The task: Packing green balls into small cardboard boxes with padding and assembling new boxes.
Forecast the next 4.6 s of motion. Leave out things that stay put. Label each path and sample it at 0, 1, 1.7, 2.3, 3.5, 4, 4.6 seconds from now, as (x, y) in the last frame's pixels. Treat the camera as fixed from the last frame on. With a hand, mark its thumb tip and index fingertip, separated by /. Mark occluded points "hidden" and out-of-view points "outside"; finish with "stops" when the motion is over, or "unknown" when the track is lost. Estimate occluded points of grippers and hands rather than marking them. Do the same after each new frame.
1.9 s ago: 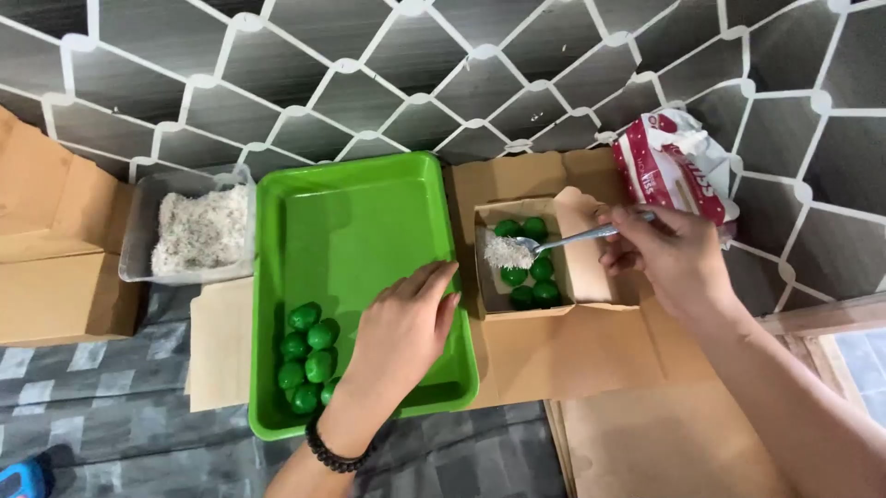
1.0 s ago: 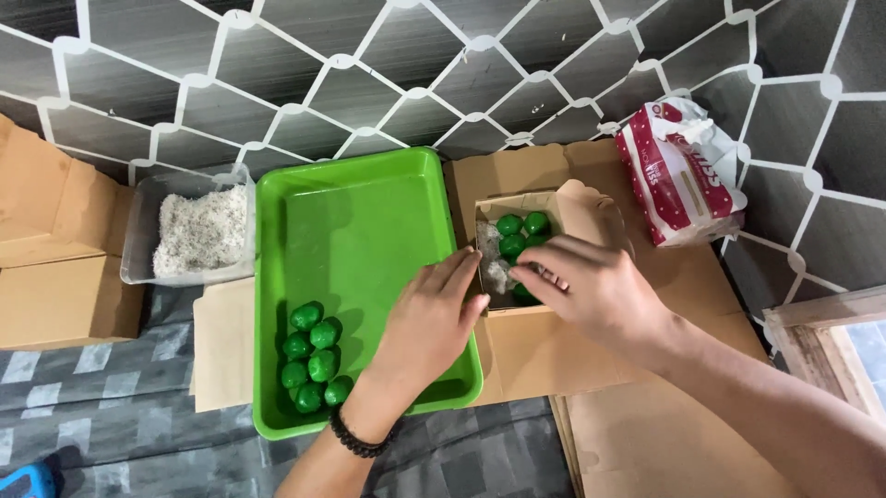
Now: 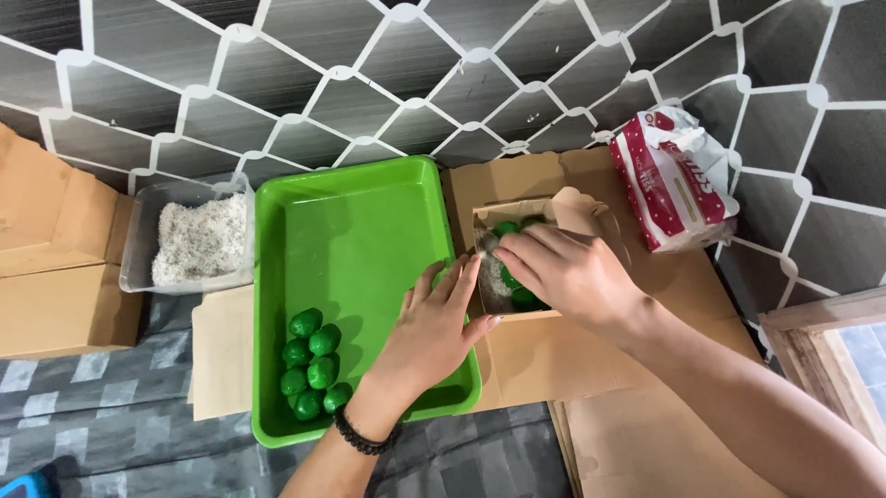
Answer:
metal spoon: (489, 243) (513, 262) (354, 261) (227, 261) stops
small cardboard box of green balls: (525, 260) (525, 260) (525, 260) (525, 260) (545, 266) (539, 252) (536, 237)
left hand: (496, 318)/(476, 257) (493, 317)/(473, 258) (478, 319)/(462, 251) (205, 307)/(173, 274) (490, 271)/(485, 265) (487, 193)/(460, 179) (482, 186)/(467, 163)
right hand: (505, 244)/(500, 248) (542, 260)/(538, 255) (542, 246)/(540, 239) (244, 251)/(244, 248) (579, 255)/(588, 244) (584, 213)/(593, 199) (599, 189)/(601, 176)

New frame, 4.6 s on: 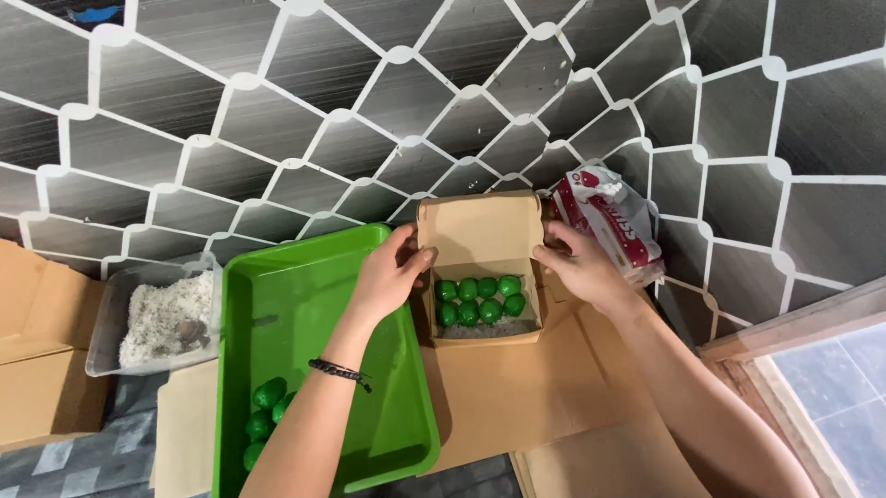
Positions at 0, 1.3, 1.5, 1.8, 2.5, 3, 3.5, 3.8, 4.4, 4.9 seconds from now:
left hand: (429, 251)/(417, 230) (443, 352)/(447, 301) (443, 338)/(444, 293) (436, 335)/(438, 287) (434, 331)/(439, 291) (438, 332)/(443, 291) (448, 333)/(446, 297) (438, 334)/(442, 299) (439, 333)/(446, 298) (449, 343)/(447, 299)
right hand: (534, 246)/(538, 233) (534, 350)/(528, 303) (532, 334)/(523, 294) (528, 328)/(517, 290) (536, 331)/(526, 302) (537, 333)/(528, 305) (538, 333)/(525, 307) (539, 332)/(532, 303) (470, 335)/(457, 304) (471, 333)/(453, 309)

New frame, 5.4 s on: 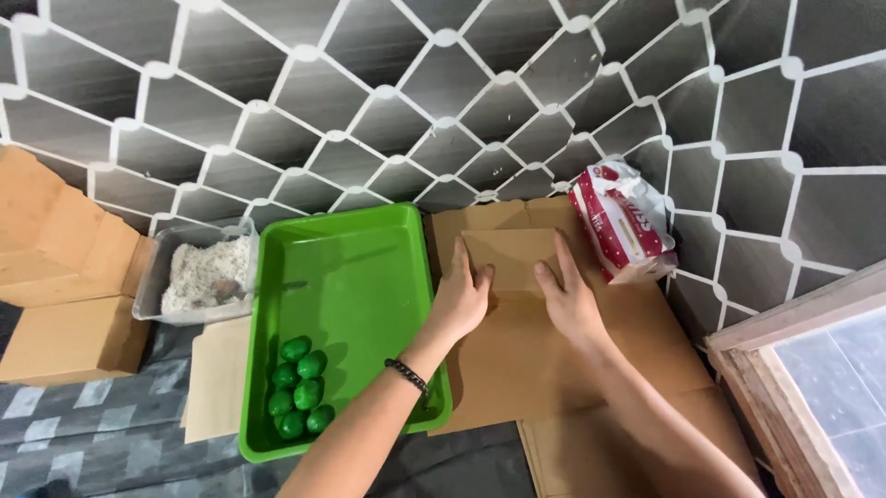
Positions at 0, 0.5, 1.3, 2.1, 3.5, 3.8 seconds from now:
small cardboard box of green balls: (511, 260) (512, 237) outside outside (58, 332) (58, 332)
left hand: (490, 264)/(460, 237) (480, 241)/(434, 232) outside outside (22, 470)/outside outside
right hand: (535, 264)/(557, 233) (568, 247)/(581, 208) (518, 288)/(514, 267) (511, 298)/(503, 284) (503, 303)/(494, 285) (503, 307)/(493, 286)

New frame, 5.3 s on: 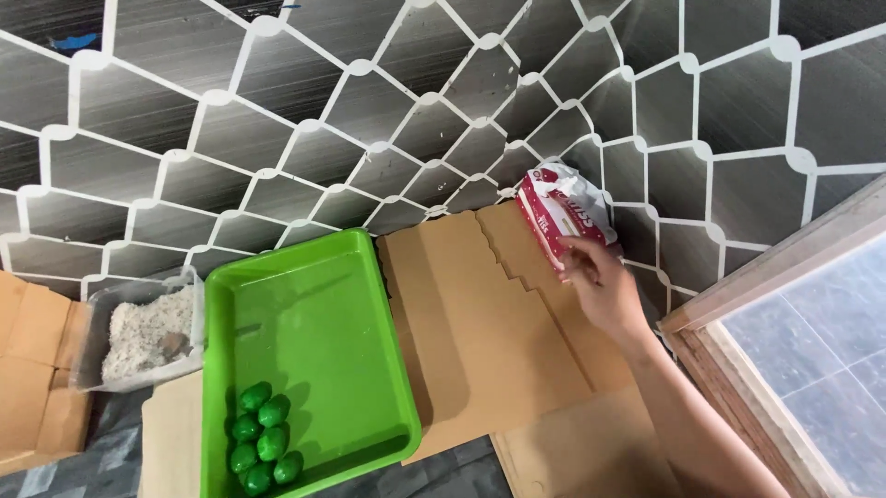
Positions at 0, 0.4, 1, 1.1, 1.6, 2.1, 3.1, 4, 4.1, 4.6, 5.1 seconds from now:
flat die-cut cardboard box blank: (478, 329) (478, 329) (478, 329) (478, 329) (484, 314) (493, 299) (499, 181) (389, 148) (368, 145) (331, 133) (339, 135)
right hand: (568, 268)/(562, 242) (527, 361)/(511, 325) (481, 438)/(464, 393) (482, 437)/(463, 391) (481, 406)/(478, 387) (539, 360)/(512, 343) (578, 302)/(594, 284) (517, 231)/(514, 244) (505, 240)/(499, 237) (499, 248)/(511, 228) (546, 234)/(490, 223)

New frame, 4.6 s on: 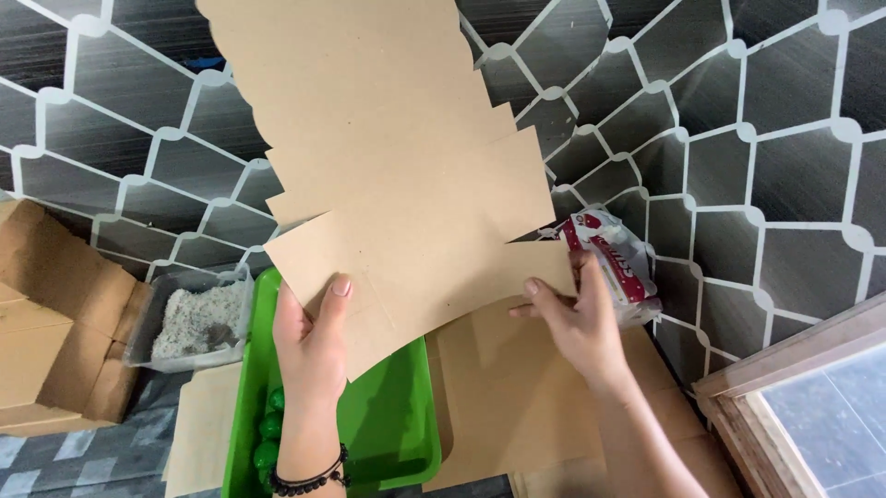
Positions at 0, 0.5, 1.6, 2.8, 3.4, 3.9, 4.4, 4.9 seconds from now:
flat die-cut cardboard box blank: (395, 159) (403, 162) (429, 173) (478, 164) (459, 170) (450, 159) (438, 162) (431, 167)
left hand: (345, 276)/(332, 264) (340, 274)/(327, 262) (355, 290)/(347, 283) (320, 321)/(363, 287) (486, 330)/(477, 357) (475, 307)/(482, 286) (480, 297)/(473, 292) (465, 300)/(461, 294)
right hand: (540, 284)/(553, 267) (592, 277)/(538, 259) (506, 319)/(516, 350) (565, 287)/(563, 321) (533, 296)/(563, 329) (511, 270)/(537, 312) (495, 276)/(495, 314) (490, 290)/(490, 325)

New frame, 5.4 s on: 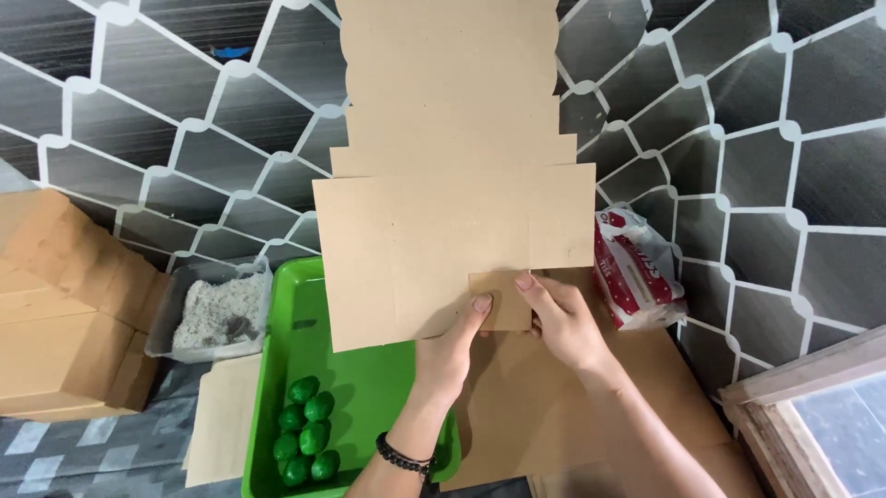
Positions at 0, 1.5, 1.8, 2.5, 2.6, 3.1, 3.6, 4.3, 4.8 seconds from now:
flat die-cut cardboard box blank: (453, 159) (453, 160) (454, 161) (473, 164) (472, 165) (467, 160) (505, 157) (525, 136) (515, 146)
left hand: (498, 296)/(490, 289) (484, 298)/(478, 303) (494, 303)/(486, 303) (502, 312)/(497, 315) (501, 310)/(497, 313) (499, 301)/(492, 301) (450, 326)/(451, 290) (384, 260)/(383, 246) (383, 276)/(389, 275)
right hand: (512, 272)/(515, 316) (514, 306)/(531, 347) (516, 301)/(531, 341) (528, 272)/(532, 321) (530, 272)/(530, 319) (511, 287)/(518, 338) (552, 276)/(562, 305) (546, 248)/(547, 265) (538, 262)/(547, 294)

